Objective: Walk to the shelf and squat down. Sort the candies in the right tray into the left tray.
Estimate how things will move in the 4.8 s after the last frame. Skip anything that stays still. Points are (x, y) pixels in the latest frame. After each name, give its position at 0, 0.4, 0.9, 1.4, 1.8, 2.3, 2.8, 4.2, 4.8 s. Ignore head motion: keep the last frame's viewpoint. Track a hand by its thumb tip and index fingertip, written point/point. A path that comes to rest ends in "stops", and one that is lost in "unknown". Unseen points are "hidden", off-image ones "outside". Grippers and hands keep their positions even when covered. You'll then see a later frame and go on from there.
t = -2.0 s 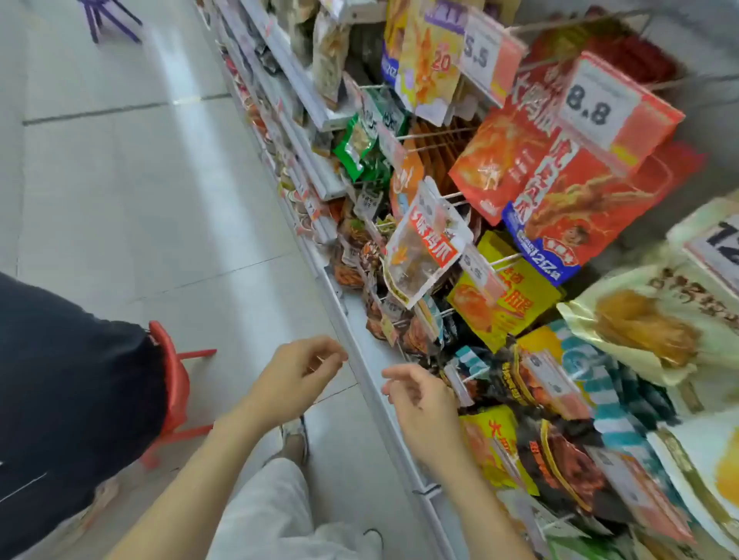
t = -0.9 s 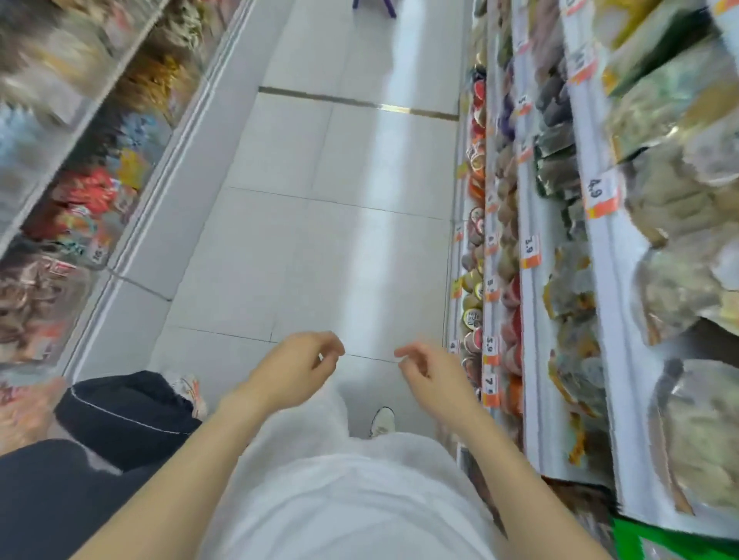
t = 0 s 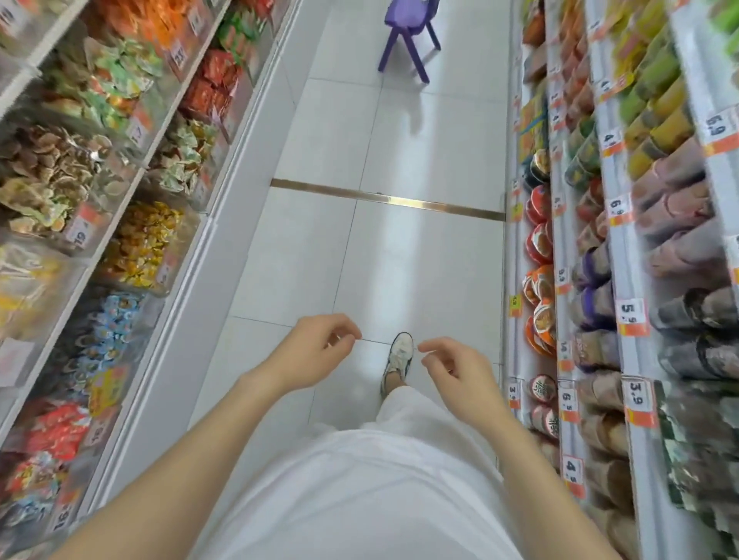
left hand: (347, 339)/(358, 342) (368, 142)/(376, 144) outside outside outside outside outside outside outside
right hand: (432, 358)/(418, 352) (440, 132)/(427, 127) outside outside outside outside outside outside outside

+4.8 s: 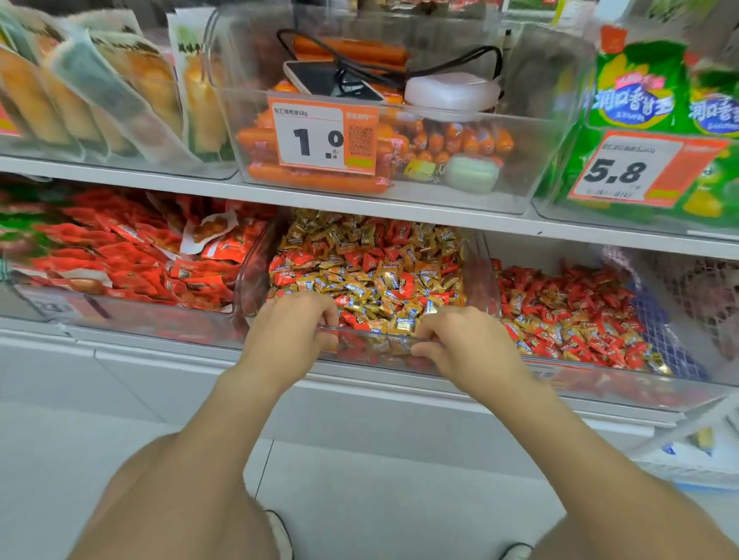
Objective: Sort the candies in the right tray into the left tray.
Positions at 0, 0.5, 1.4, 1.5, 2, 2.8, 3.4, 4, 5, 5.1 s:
clear tray of mostly gold candies: (364, 289) (366, 296) (359, 309) stops
clear tray of mostly red candies: (583, 321) (583, 321) (583, 321) (583, 321) (584, 327) (595, 346) stops
single gold candy: hidden hidden hidden hidden hidden hidden hidden (657, 387) (614, 444) (615, 447)
left hand: (338, 341)/(333, 329) (308, 343)/(318, 336) (548, 381)/(555, 367) (538, 392)/(564, 372) (511, 373)/(550, 343) (546, 412)/(547, 401) (513, 428)/(535, 399) (545, 425)/(537, 388) (522, 429)/(517, 421) (523, 427)/(517, 421)
right hand: (409, 342)/(422, 344) (410, 351)/(427, 357) (580, 373)/(578, 334) (597, 384)/(595, 358) (630, 375)/(624, 379) (614, 392)/(599, 391) (592, 397)/(571, 397) (655, 404)/(667, 397) (632, 437)/(611, 425) (617, 443)/(615, 429)

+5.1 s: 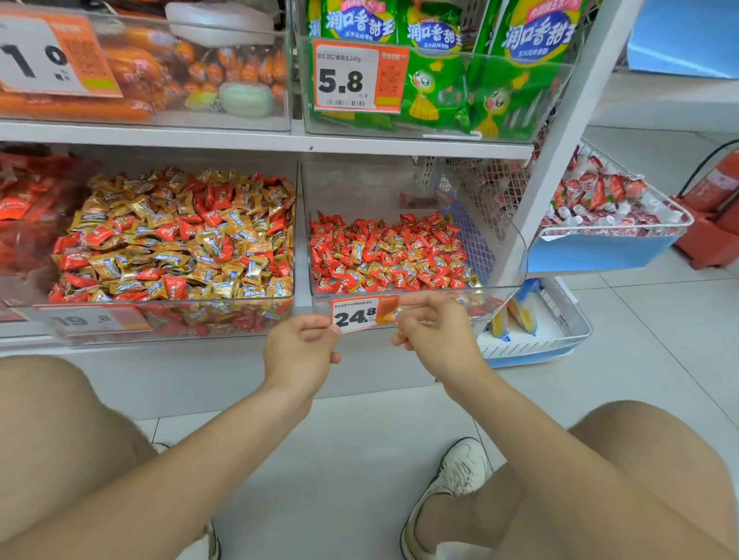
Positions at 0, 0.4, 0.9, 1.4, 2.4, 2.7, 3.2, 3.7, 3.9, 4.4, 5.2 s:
single gold candy: (402, 320) (397, 316) (402, 287) hidden hidden hidden hidden hidden hidden hidden hidden
single red candy: hidden hidden hidden hidden (199, 258) (152, 319) (117, 315) (123, 324) (114, 313) hidden hidden
left hand: (335, 323)/(331, 319) (334, 325)/(331, 321) (332, 328)/(331, 318) (314, 275)/(309, 260) (136, 281)/(142, 263) (74, 330)/(49, 320) (54, 332)/(58, 331) (42, 333)/(60, 336) (43, 340)/(59, 329) (179, 291)/(196, 289) (350, 282)/(357, 280)
right hand: (404, 317)/(401, 306) (412, 321)/(413, 314) (416, 289)/(410, 274) (394, 262)/(388, 271) (196, 264)/(191, 234) (155, 326)/(144, 317) (120, 319)/(127, 312) (138, 325)/(149, 324) (120, 312)/(119, 298) (248, 246)/(221, 242) (406, 303)/(403, 286)

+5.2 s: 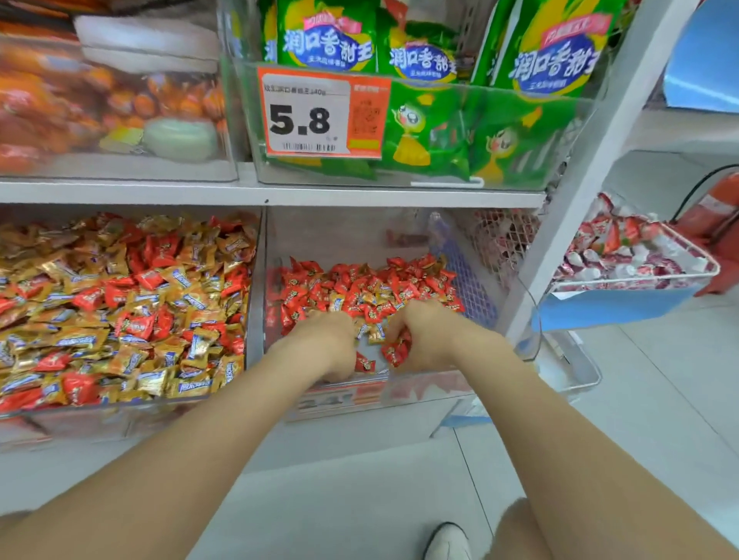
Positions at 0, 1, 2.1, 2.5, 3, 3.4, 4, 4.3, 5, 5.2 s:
handful of red candies: (397, 348) (395, 320) hidden hidden hidden hidden hidden hidden hidden hidden
handful of red candies: hidden hidden hidden hidden (403, 350) (387, 328) (388, 314) (308, 265) hidden hidden
left hand: (325, 353)/(334, 348) (359, 313)/(370, 308) (298, 286)/(285, 286) (381, 366)/(379, 336) (386, 363)/(384, 355) (378, 341)/(379, 335) (389, 322)/(387, 296) (309, 274)/(314, 260) (279, 256)/(282, 267) (354, 325)/(341, 303)
right hand: (394, 374)/(391, 349) (387, 309)/(386, 319) (352, 288)/(323, 297) (451, 361)/(445, 360) (422, 358)/(425, 354) (427, 304)/(453, 319) (415, 360)/(442, 354) (338, 283)/(350, 325) (337, 272)/(314, 271) (437, 294)/(430, 285)

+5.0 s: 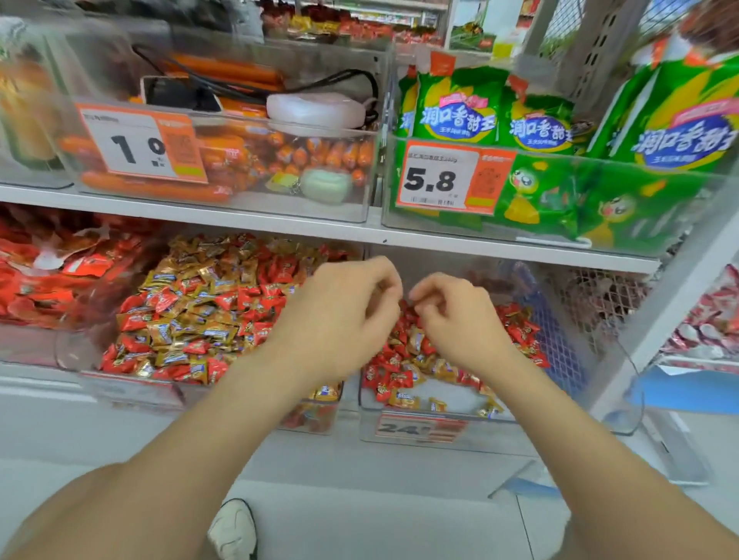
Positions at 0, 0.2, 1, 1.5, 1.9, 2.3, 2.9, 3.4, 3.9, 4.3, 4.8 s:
handful of red candies: hidden hidden hidden (433, 350) (435, 342) (418, 295) (285, 273) hidden hidden hidden hidden
handful of red candies: hidden hidden (459, 330) (454, 363) (486, 327) (479, 318) (323, 288) hidden hidden hidden hidden
handful of red candies: hidden hidden hidden hidden hidden hidden hidden (494, 364) (474, 366) (468, 368) (495, 345)
left hand: (394, 290)/(395, 300) (440, 362)/(429, 338) (430, 344)/(434, 322) (445, 380)/(445, 352) (434, 346)/(447, 340) (426, 301)/(440, 291) (278, 274)/(288, 255) (402, 365)/(402, 348) (434, 390)/(448, 348) (452, 397)/(447, 362) (435, 348)/(443, 349)
right hand: (431, 309)/(410, 305) (523, 345)/(515, 335) (483, 354)/(454, 313) (433, 382)/(432, 352) (481, 322)/(471, 326) (470, 306)/(466, 311) (315, 292)/(307, 268) (473, 386)/(472, 354) (479, 416)/(450, 344) (454, 393)/(455, 367) (485, 342)/(470, 332)

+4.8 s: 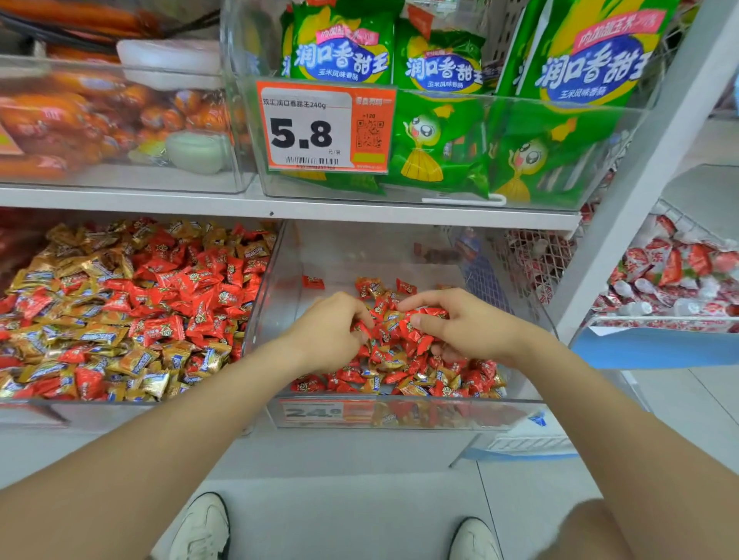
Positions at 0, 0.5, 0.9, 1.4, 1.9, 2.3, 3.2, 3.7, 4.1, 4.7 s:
handful of red candies: (365, 328) (395, 319) (409, 333) (399, 329) (393, 284) (182, 274) hidden hidden hidden hidden
handful of red candies: (425, 320) (442, 328) (433, 347) (432, 342) (446, 301) (284, 289) hidden hidden hidden hidden
handful of red candies: hidden hidden hidden hidden hidden hidden hidden hidden (371, 340) (359, 355)
handful of red candies: hidden hidden hidden hidden hidden hidden hidden hidden (439, 322) (390, 344)
left hand: (362, 329)/(372, 329) (400, 335)/(394, 312) (422, 362)/(418, 336) (388, 337)/(401, 334) (399, 300)/(398, 297) (201, 276)/(202, 268) (270, 286)/(279, 289) (359, 394)/(346, 341) (380, 360)/(380, 347) (354, 333)/(351, 354)
right hand: (413, 317)/(398, 308) (439, 336)/(422, 326) (415, 376)/(418, 334) (419, 358)/(420, 342) (429, 280)/(421, 286) (273, 297)/(265, 274) (331, 287)/(314, 292) (490, 374)/(461, 353) (442, 337)/(421, 324) (380, 361)/(374, 346)

